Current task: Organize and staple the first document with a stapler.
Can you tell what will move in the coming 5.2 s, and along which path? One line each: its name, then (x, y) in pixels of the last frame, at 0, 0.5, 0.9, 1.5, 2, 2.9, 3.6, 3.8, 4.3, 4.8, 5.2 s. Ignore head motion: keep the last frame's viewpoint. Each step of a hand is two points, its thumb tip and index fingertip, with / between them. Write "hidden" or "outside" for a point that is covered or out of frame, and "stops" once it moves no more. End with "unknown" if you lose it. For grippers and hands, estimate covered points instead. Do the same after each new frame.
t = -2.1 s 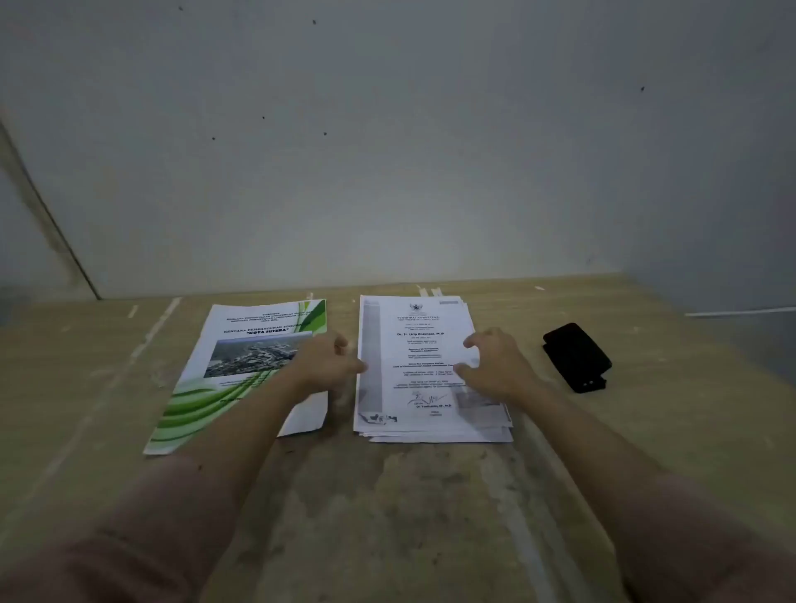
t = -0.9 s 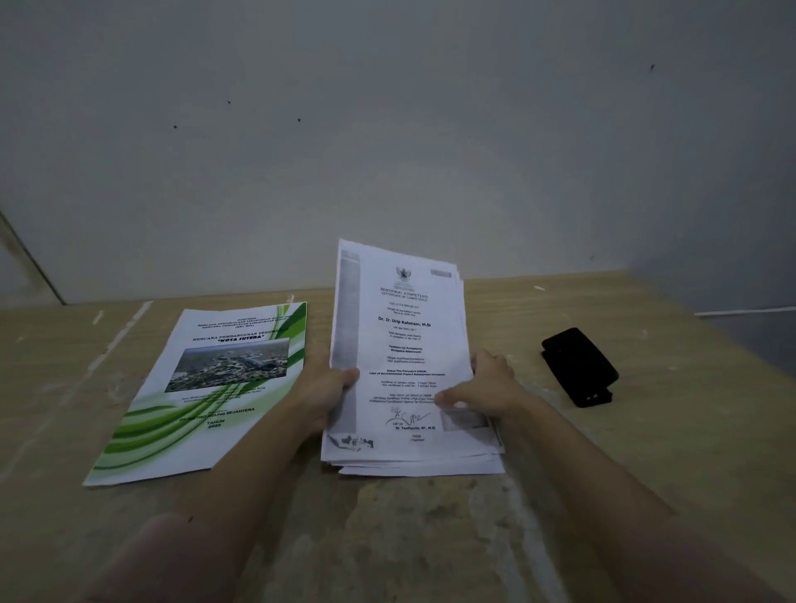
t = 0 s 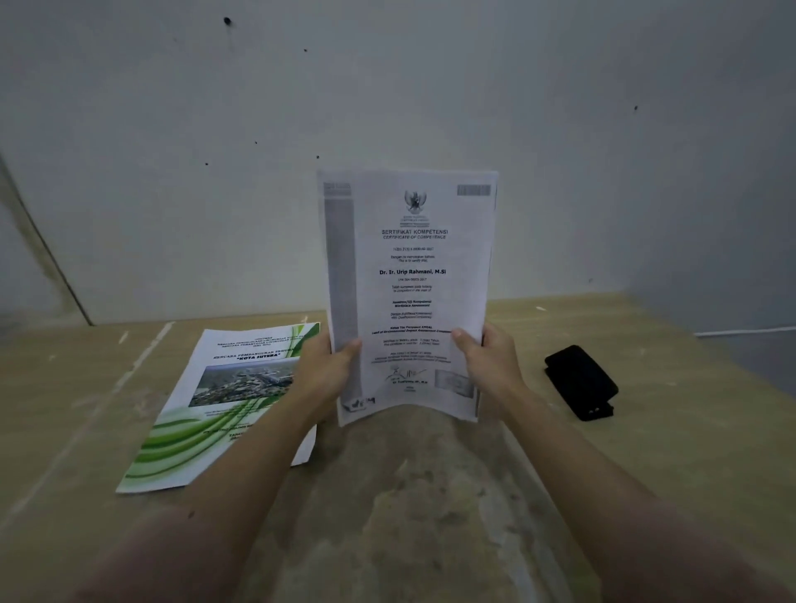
white certificate paper stack: (409, 298) (401, 299) (414, 328) (411, 357) (414, 349) (415, 304) (422, 371) (427, 379) (455, 425) (453, 430) (451, 431)
black hole punch: (581, 382) (581, 382) (581, 382) (581, 382) (581, 382) (581, 382) (581, 382) (581, 382) (581, 382) (573, 380) (538, 398)
left hand: (359, 335)/(359, 328) (358, 340)/(363, 334) (364, 361)/(371, 350) (352, 321)/(364, 323) (360, 334)/(371, 333) (368, 322)/(366, 315) (373, 380)/(377, 374) (376, 388)/(380, 378) (407, 402)/(404, 395) stops
right hand: (457, 326)/(452, 324) (455, 335)/(444, 333) (463, 336)/(457, 323) (461, 347)/(454, 337) (465, 342)/(456, 328) (467, 320)/(457, 315) (475, 359)/(464, 346) (478, 362)/(467, 347) (505, 401)/(494, 394) (580, 361)/(592, 371) (535, 379)/(555, 400)

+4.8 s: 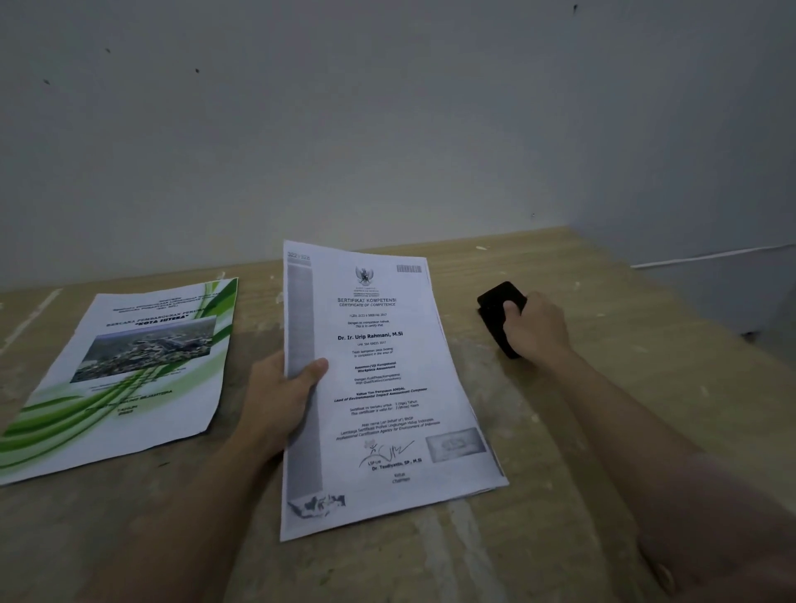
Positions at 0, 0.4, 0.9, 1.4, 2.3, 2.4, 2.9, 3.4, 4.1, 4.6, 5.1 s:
white certificate paper stack: (374, 380) (373, 381) (370, 384) (370, 384) (391, 381) (390, 380) (389, 381) (389, 383) stops
black hole punch: (504, 318) (463, 340) (462, 341) (459, 342) (462, 339) (460, 339) (461, 341) (461, 339) (462, 345) stops
left hand: (323, 359)/(322, 351) (322, 357)/(321, 350) (319, 363)/(316, 357) (317, 363)/(311, 357) (344, 356)/(337, 349) stops
right hand: (509, 298)/(523, 308) (461, 320)/(480, 340) (458, 318)/(484, 344) (458, 318)/(485, 347) (451, 323)/(490, 343) (450, 324)/(492, 342) (450, 326)/(493, 341) (447, 327)/(483, 339) (442, 286)/(447, 310) (453, 303)/(456, 312) (456, 299)/(464, 305)

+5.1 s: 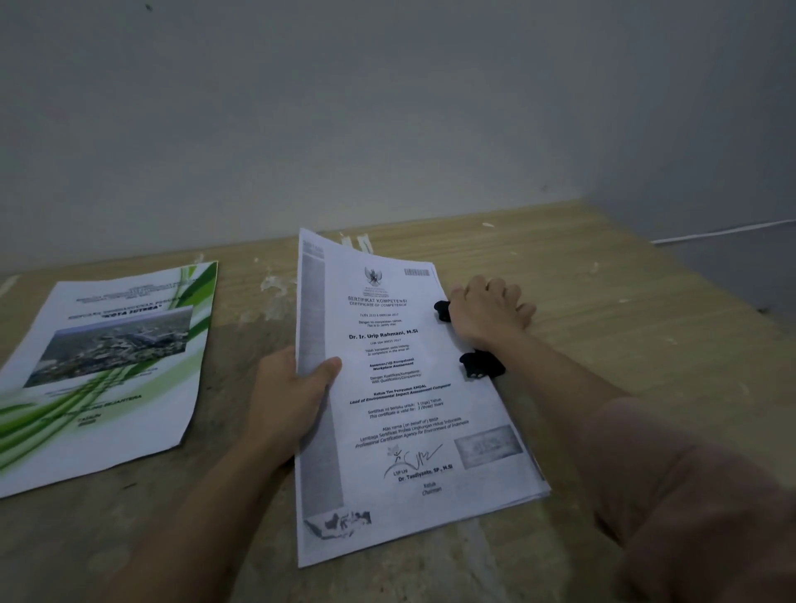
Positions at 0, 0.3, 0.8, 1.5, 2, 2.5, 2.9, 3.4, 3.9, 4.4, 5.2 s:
white certificate paper stack: (392, 388) (394, 385) (389, 382) (321, 379) (320, 347) (300, 232) (280, 243) (275, 239) (279, 268) (57, 256) outside
left hand: (336, 354)/(335, 346) (335, 356)/(333, 348) (332, 353)/(325, 345) (263, 351)/(263, 348) (243, 309)/(254, 304) (238, 263)/(250, 264) (215, 266)/(229, 282) (208, 259)/(226, 275) (204, 283)/(222, 304) outside/(29, 288) outside
right hand: (463, 284)/(470, 290) (452, 290)/(459, 284) (451, 302)/(463, 308) (445, 301)/(466, 288) (384, 318)/(369, 273) (384, 250)/(371, 228) (390, 236)/(376, 227) (404, 249)/(395, 249) (399, 178)/(379, 184) (239, 193)/(203, 201) outside

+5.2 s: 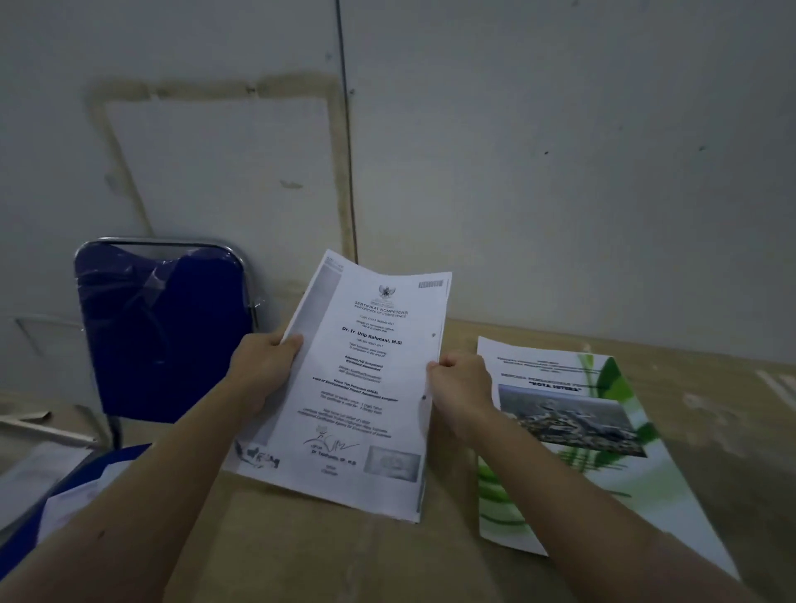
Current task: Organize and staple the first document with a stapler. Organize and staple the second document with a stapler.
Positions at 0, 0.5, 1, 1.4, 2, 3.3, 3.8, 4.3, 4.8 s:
green and white cover document: (581, 438) (581, 438) (581, 438) (581, 438) (588, 450) outside outside outside outside
left hand: (298, 331)/(299, 347) (311, 350)/(303, 362) (314, 351)/(301, 359) (410, 351)/(409, 336) (500, 415)/(466, 409) (672, 400)/(647, 398) (770, 403)/(771, 403) (760, 408)/(773, 427) (769, 420)/(767, 413)
right hand: (439, 368)/(437, 381) (424, 373)/(424, 375) (419, 375)/(425, 369) (466, 346)/(455, 351) (625, 455)/(635, 438) outside/(793, 414) outside outside outside

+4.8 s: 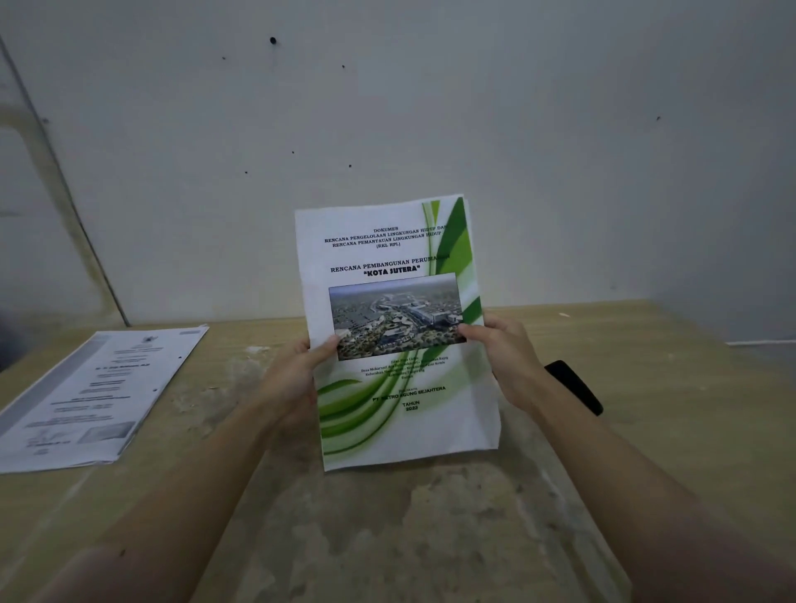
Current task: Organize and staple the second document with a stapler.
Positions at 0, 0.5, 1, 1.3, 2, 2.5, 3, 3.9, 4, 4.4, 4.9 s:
green and white cover document: (397, 331) (401, 320) (400, 317) (402, 366) (420, 431) (417, 430) (419, 430) (422, 434) (422, 434) (428, 426) (436, 434)
black hole punch: (575, 388) (575, 388) (575, 388) (575, 388) (575, 388) (575, 388) (575, 388) (575, 388) (575, 388) (575, 388) (565, 403)
left hand: (341, 338)/(350, 335) (340, 321)/(349, 315) (338, 321)/(351, 321) (334, 356)/(338, 366) (372, 423)/(369, 419) (369, 423)/(362, 424) (369, 426)/(364, 425) (375, 428)/(370, 426) (376, 429)/(371, 427) (364, 406)/(372, 414) (382, 402)/(372, 405)
right hand: (458, 329)/(449, 326) (473, 306)/(453, 304) (469, 313)/(453, 315) (468, 348)/(453, 346) (480, 407)/(463, 393) (485, 406)/(464, 395) (483, 414)/(463, 401) (486, 369)/(466, 349) (488, 370)/(465, 349) (493, 366)/(473, 357) (558, 369)/(562, 354)

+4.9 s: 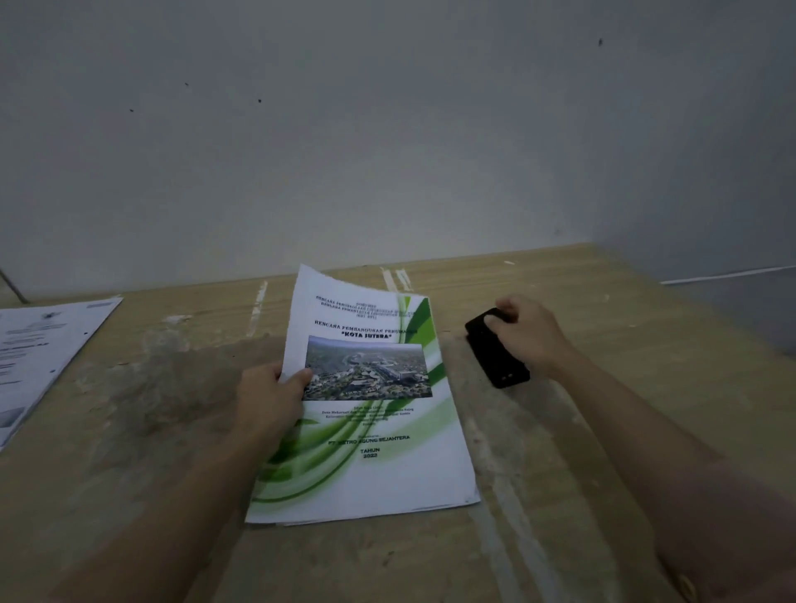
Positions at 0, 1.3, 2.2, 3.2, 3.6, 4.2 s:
green and white cover document: (366, 392) (407, 384) (384, 332) (384, 386) (384, 390) (413, 386)
black hole punch: (498, 349) (501, 347) hidden (502, 344) (485, 336) (498, 348)
left hand: (307, 364)/(300, 367) (351, 356)/(345, 358) (319, 321)/(325, 327) (336, 367)/(330, 369) (337, 369)/(331, 375) (364, 366)/(356, 376)
right hand: (490, 316)/(497, 301) (484, 322)/(481, 316) (451, 300)/(434, 302) (447, 338)/(446, 338) (483, 313)/(492, 297) (488, 319)/(493, 327)

